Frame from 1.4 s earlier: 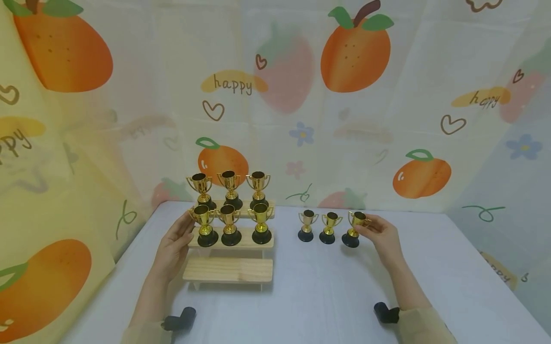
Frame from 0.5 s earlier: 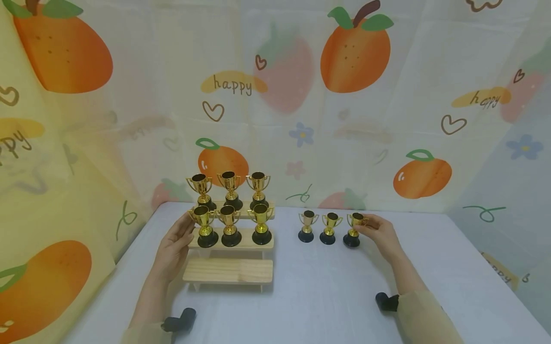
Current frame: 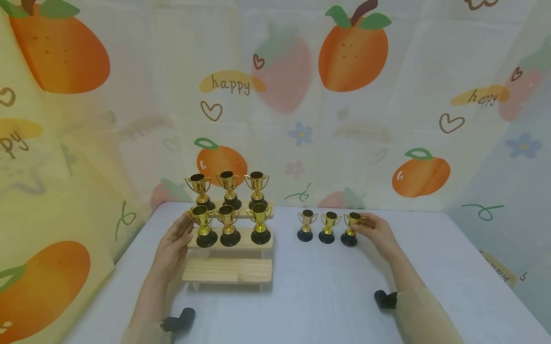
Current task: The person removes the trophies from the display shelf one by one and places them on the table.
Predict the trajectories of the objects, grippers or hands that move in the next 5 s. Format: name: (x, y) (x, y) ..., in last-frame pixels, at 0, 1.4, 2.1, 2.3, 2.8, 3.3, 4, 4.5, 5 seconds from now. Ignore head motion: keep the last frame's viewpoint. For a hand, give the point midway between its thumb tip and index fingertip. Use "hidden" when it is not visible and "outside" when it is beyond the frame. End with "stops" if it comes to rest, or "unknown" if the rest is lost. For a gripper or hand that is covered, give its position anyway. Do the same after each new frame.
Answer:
right hand: (348, 220) (348, 222) (358, 207) (362, 202) (333, 200) (282, 212) (255, 212) stops

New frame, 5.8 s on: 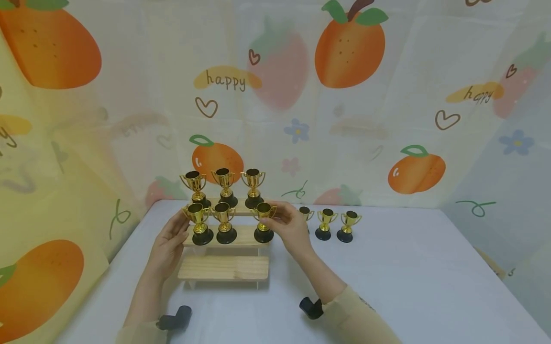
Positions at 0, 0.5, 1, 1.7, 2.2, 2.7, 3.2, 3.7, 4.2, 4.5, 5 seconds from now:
small gold trophy with black base: (263, 223) (272, 222) (284, 221) (298, 227) (304, 230) (302, 237) (302, 240) stops
right hand: (259, 212) (267, 212) (280, 211) (294, 216) (301, 219) (297, 225) (297, 228) (298, 230) (298, 231) (297, 231) (297, 226)

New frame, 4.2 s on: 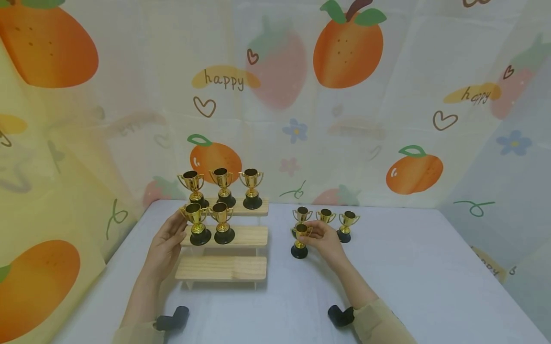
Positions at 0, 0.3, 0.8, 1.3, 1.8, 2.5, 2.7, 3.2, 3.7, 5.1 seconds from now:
right hand: (296, 231) (296, 231) (296, 226) (305, 213) (289, 213) (247, 214) (236, 214) (223, 211) (217, 210) (218, 210)

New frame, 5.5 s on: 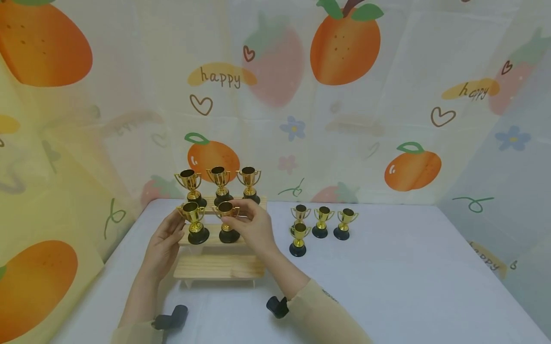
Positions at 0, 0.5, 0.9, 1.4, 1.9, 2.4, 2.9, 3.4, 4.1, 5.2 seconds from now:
small gold trophy with black base: (227, 223) (238, 222) (251, 223) (274, 218) (300, 217) (318, 219) (327, 223) (327, 230) (324, 239) (325, 242)
right hand: (221, 210) (232, 211) (248, 212) (271, 208) (299, 207) (316, 209) (326, 213) (326, 220) (323, 228) (322, 232)

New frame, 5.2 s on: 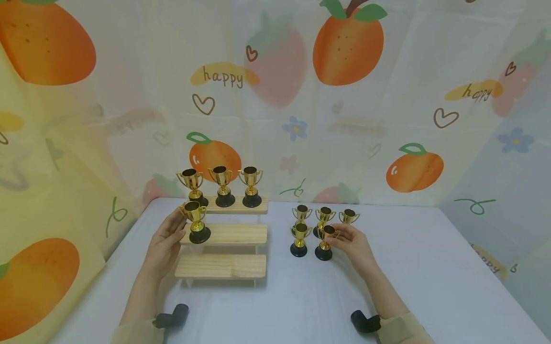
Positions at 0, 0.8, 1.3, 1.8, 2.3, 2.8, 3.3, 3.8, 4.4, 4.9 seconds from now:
right hand: (323, 232) (323, 233) (325, 225) (316, 220) (276, 225) (236, 233) (210, 219) (197, 210) (187, 209) (188, 209)

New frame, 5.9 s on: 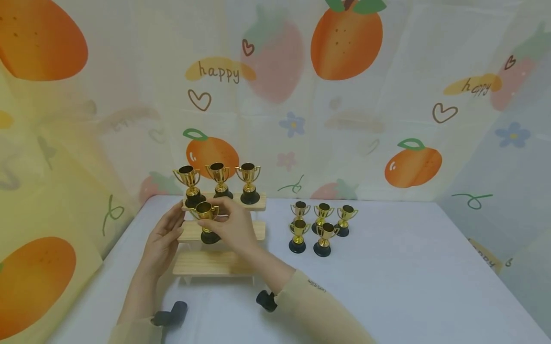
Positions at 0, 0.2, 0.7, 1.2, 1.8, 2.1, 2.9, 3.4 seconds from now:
small gold trophy with black base: (207, 223) (215, 222) (236, 223) (269, 222) (305, 218) (322, 220) (350, 223) (357, 223)
right hand: (198, 211) (205, 211) (228, 212) (262, 212) (299, 210) (317, 210) (346, 214) (352, 214)

